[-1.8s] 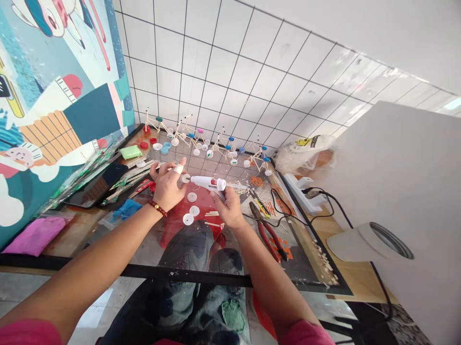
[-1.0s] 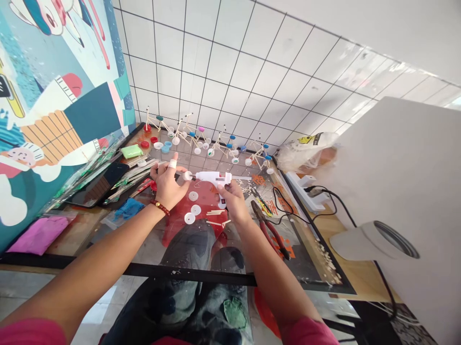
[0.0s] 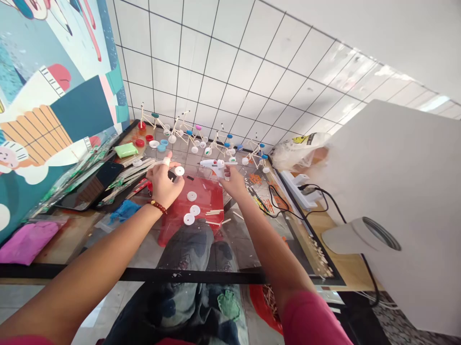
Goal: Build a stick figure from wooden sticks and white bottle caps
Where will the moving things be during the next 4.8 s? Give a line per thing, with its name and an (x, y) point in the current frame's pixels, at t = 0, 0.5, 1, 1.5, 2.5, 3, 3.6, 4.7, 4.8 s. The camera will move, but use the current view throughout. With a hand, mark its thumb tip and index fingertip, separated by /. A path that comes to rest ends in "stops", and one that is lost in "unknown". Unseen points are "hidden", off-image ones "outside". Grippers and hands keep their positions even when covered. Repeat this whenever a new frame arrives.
white bottle cap: (179, 172) (182, 173) (195, 179) (202, 184) (211, 191) stops
short wooden stick: (215, 211) (215, 211) (217, 195) (216, 193) (222, 193) stops
left hand: (179, 177)/(177, 157) (182, 180)/(184, 165) (193, 185)/(194, 163) (204, 190)/(200, 167) (211, 196)/(213, 177) (211, 194)/(213, 183) (214, 197)/(213, 188) stops
right hand: (219, 179)/(222, 168) (222, 209)/(216, 211) (222, 197)/(218, 197) (219, 196)/(215, 196) (225, 197)/(219, 193) (223, 198)/(217, 194) (219, 200)/(214, 197) (220, 198)/(215, 197) (220, 199)/(215, 193)

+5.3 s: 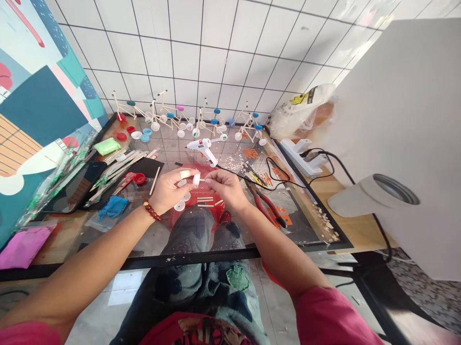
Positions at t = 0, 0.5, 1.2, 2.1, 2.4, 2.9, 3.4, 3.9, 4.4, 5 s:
white bottle cap: (197, 179) (196, 180) (196, 182) (196, 182) (195, 177) (195, 177) (194, 177) (189, 175) (183, 169) (168, 160)
short wooden stick: (202, 180) (202, 182) (204, 183) (203, 181) (200, 179) (201, 179) (201, 180) (195, 175) (189, 169) (162, 160)
left hand: (198, 184)/(199, 173) (198, 185)/(199, 175) (200, 186)/(199, 178) (198, 188)/(199, 176) (199, 181)/(200, 178) (195, 181)/(200, 175) (196, 181)/(198, 174) (191, 180)/(192, 171) (185, 170)/(186, 165) (170, 162)/(169, 156)

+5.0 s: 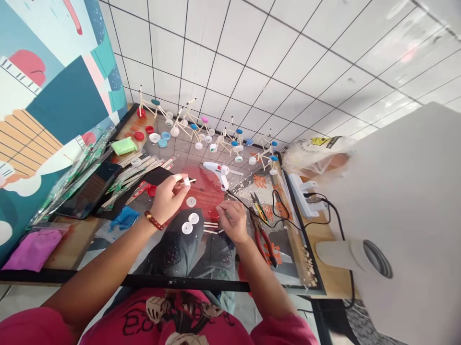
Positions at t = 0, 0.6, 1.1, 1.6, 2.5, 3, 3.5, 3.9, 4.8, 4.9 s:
white bottle cap: (187, 182) (175, 184) (173, 185) (178, 190) (177, 189) hidden hidden hidden hidden hidden
white bottle cap: (194, 218) (194, 218) (194, 218) (208, 195) (188, 182) (183, 192) stops
white bottle cap: (187, 228) (187, 228) (187, 228) (187, 228) (187, 228) (187, 228) (196, 205) (167, 231) stops
white bottle cap: (191, 201) (191, 201) (191, 201) (191, 201) (191, 201) (191, 201) (191, 201) (190, 202) (203, 198) (199, 199)
left hand: (188, 186)/(187, 176) (184, 187)/(184, 175) (186, 189)/(184, 175) (193, 193)/(192, 188) (189, 192)/(190, 176) (185, 194)/(190, 185) (189, 190)/(188, 180) (179, 179)/(180, 173) (194, 198)/(200, 185) (200, 200)/(205, 195)
right hand: (218, 208)/(216, 209) (217, 191)/(229, 179) (216, 209)/(213, 197) (201, 203)/(206, 193) (219, 187)/(226, 179) (189, 229)/(186, 215) (198, 212)/(194, 203) (189, 206)/(190, 198) (199, 204)/(204, 192) (199, 207)/(201, 195)

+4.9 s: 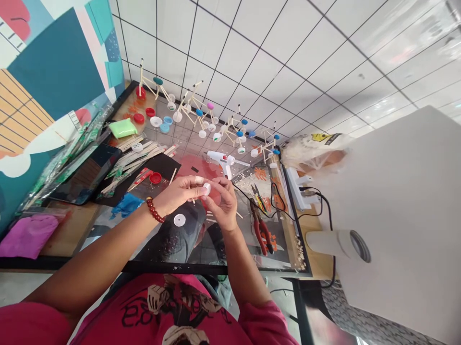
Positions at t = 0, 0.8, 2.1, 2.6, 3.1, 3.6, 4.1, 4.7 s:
white hot glue gun: (223, 160) (226, 181) (234, 180) (215, 186) (236, 179) (216, 166) stops
short wooden stick: hidden hidden hidden hidden hidden hidden (190, 196) (195, 184)
white bottle cap: (206, 189) (189, 164) (185, 168) (188, 173) (183, 166) (191, 167) (201, 183) (216, 184)
left hand: (210, 189)/(212, 185) (190, 166)/(192, 158) (190, 172)/(189, 161) (187, 176)/(191, 168) (184, 171)/(183, 162) (196, 173)/(193, 167) (201, 180)/(201, 183) (210, 194)/(206, 179)
right hand: (206, 196)/(209, 184) (223, 197)/(226, 187) (229, 194)/(230, 186) (218, 200)/(218, 188) (229, 191)/(230, 183) (215, 178)/(218, 171) (199, 196)/(208, 178) (217, 189)/(215, 179)

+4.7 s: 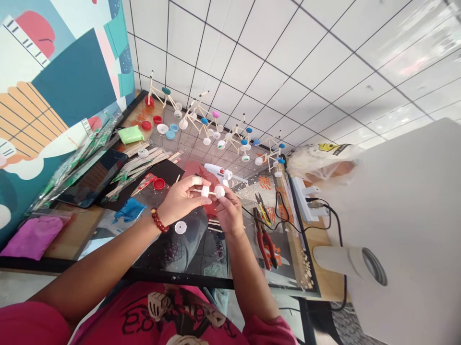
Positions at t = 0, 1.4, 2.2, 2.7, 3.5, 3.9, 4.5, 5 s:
white bottle cap: (205, 191) (208, 196) (212, 200) (215, 201) (216, 201) (213, 198) (214, 202) (210, 199)
short wooden stick: (197, 191) hidden (210, 204) (215, 205) (215, 208) (221, 198) (223, 202) (219, 200)
white bottle cap: (219, 192) (216, 196) (218, 195) (216, 193) (220, 201) (217, 198) (219, 202) (214, 200)
left hand: (212, 202)/(209, 186) (214, 204)/(213, 192) (213, 206)/(216, 182) (215, 208)/(218, 190) (213, 204)/(221, 194) (217, 205)/(216, 190) (219, 208)/(220, 195) (217, 207)/(216, 193)
right hand: (219, 197)/(218, 187) (218, 202)/(214, 192) (221, 201)/(215, 189) (218, 205)/(218, 192) (220, 209)/(222, 198) (213, 210)/(225, 188) (217, 210)/(219, 197) (214, 208)/(214, 193)

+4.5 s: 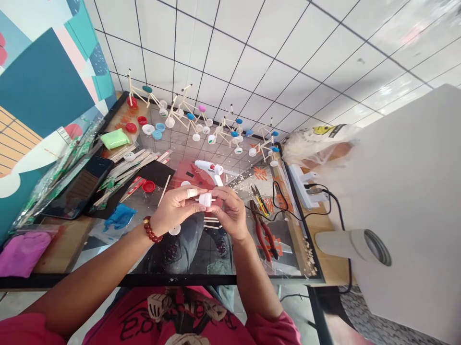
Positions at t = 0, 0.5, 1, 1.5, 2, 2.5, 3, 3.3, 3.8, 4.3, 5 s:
white bottle cap: (203, 200) (199, 198) (196, 199) (193, 198) (201, 197) (198, 197) (200, 200) (199, 194) stops
white bottle cap: (208, 199) (204, 198) (201, 199) (196, 200) (204, 196) (202, 196) (204, 200) (203, 195) stops
left hand: (208, 206)/(209, 193) (206, 205)/(206, 190) (207, 208)/(206, 194) (204, 195)/(204, 190) (201, 190)/(203, 185) (205, 204)/(201, 189) (210, 208)/(202, 192) (200, 191)/(199, 188) (206, 205)/(202, 191) (201, 192)/(204, 187) (203, 195)/(205, 187)
right hand: (206, 209)/(207, 195) (203, 207)/(202, 191) (202, 205)/(200, 192) (209, 198)/(203, 194) (198, 204)/(203, 193) (203, 202)/(202, 196) (209, 200)/(200, 199) (209, 196)/(206, 196) (207, 198)/(205, 201) (204, 199)/(206, 194) (202, 200)/(201, 194)

